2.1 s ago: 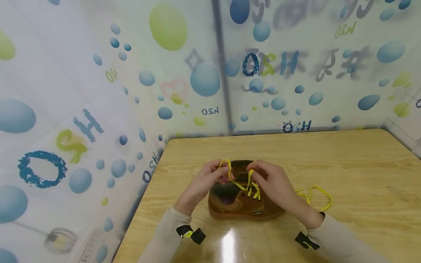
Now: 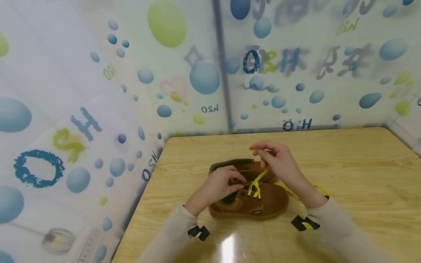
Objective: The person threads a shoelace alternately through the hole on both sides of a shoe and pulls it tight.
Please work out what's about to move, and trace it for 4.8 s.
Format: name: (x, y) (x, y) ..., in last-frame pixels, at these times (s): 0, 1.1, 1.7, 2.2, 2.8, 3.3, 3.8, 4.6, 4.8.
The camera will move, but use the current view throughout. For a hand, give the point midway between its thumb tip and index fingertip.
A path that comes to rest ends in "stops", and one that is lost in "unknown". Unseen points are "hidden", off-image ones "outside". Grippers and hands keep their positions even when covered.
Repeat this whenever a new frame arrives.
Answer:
left hand: (242, 184) (241, 186) (245, 185) (216, 179) (222, 191) (223, 179) (243, 190) (247, 188) (247, 187)
right hand: (249, 151) (243, 179) (243, 179) (255, 180) (249, 187) (249, 187) (249, 190) stops

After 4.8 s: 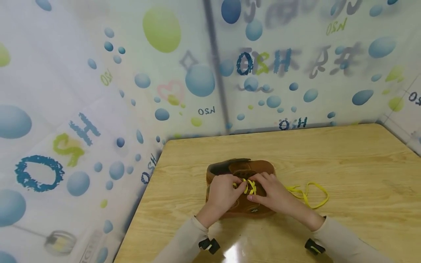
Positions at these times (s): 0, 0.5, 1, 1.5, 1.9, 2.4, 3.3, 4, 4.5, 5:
yellow shoelace: (250, 186) (249, 187) (246, 186) (244, 185) (244, 186) (237, 188) (243, 190) (250, 189) (234, 188) (235, 191)
left hand: (243, 186) (233, 184) (222, 191) (215, 184) (224, 185) (230, 187) (230, 192) (241, 194) (215, 165) (226, 192)
right hand: (244, 189) (245, 188) (244, 189) (244, 188) (241, 188) (237, 193) (238, 193) stops

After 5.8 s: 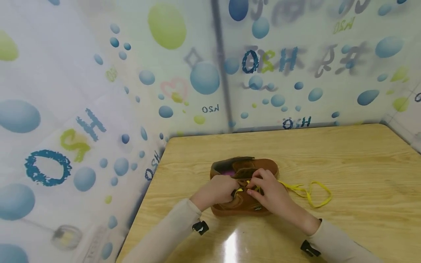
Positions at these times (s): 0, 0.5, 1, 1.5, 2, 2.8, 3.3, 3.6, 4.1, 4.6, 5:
left hand: (228, 194) (229, 193) (225, 168) (225, 165) (221, 160) (234, 178) (234, 182) (234, 183) (237, 184) (237, 180) (240, 180)
right hand: (245, 192) (245, 192) (245, 191) (243, 192) (245, 193) (241, 183) stops

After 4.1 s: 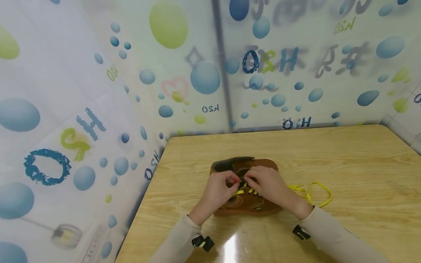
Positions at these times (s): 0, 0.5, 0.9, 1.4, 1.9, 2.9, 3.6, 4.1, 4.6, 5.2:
yellow shoelace: (311, 194) (311, 194) (311, 194) (311, 194) (311, 194) (311, 194) (311, 194) (303, 193) (299, 191) (296, 191)
left hand: (236, 184) (237, 180) (240, 180) (241, 177) (218, 156) (230, 189) (227, 192) (232, 180) (246, 168) (249, 173)
right hand: (241, 180) (241, 180) (242, 182) (243, 183) (243, 184) (243, 187) (258, 176) (294, 184) (286, 171) (262, 166)

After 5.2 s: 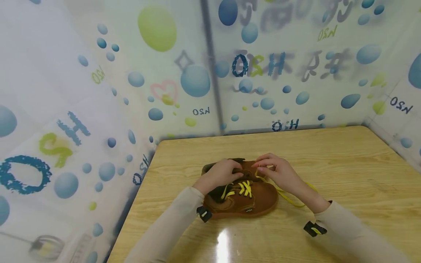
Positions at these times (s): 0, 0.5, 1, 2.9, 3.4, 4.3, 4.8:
yellow shoelace: (286, 194) (303, 189) (303, 189) hidden (246, 161) (241, 168) (242, 165)
right hand: (252, 168) (246, 174) (244, 175) (245, 176) (247, 149) (243, 164) (241, 158)

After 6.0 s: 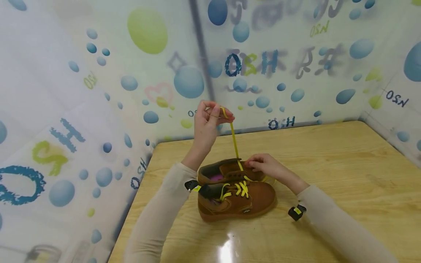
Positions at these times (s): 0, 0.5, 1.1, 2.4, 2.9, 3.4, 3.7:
yellow shoelace: (236, 146) (235, 146) (240, 166) (239, 160) (238, 159) (238, 159) (241, 172)
left hand: (219, 108) (212, 104) (243, 149) (237, 172) stops
right hand: (244, 166) (247, 181) (238, 172) stops

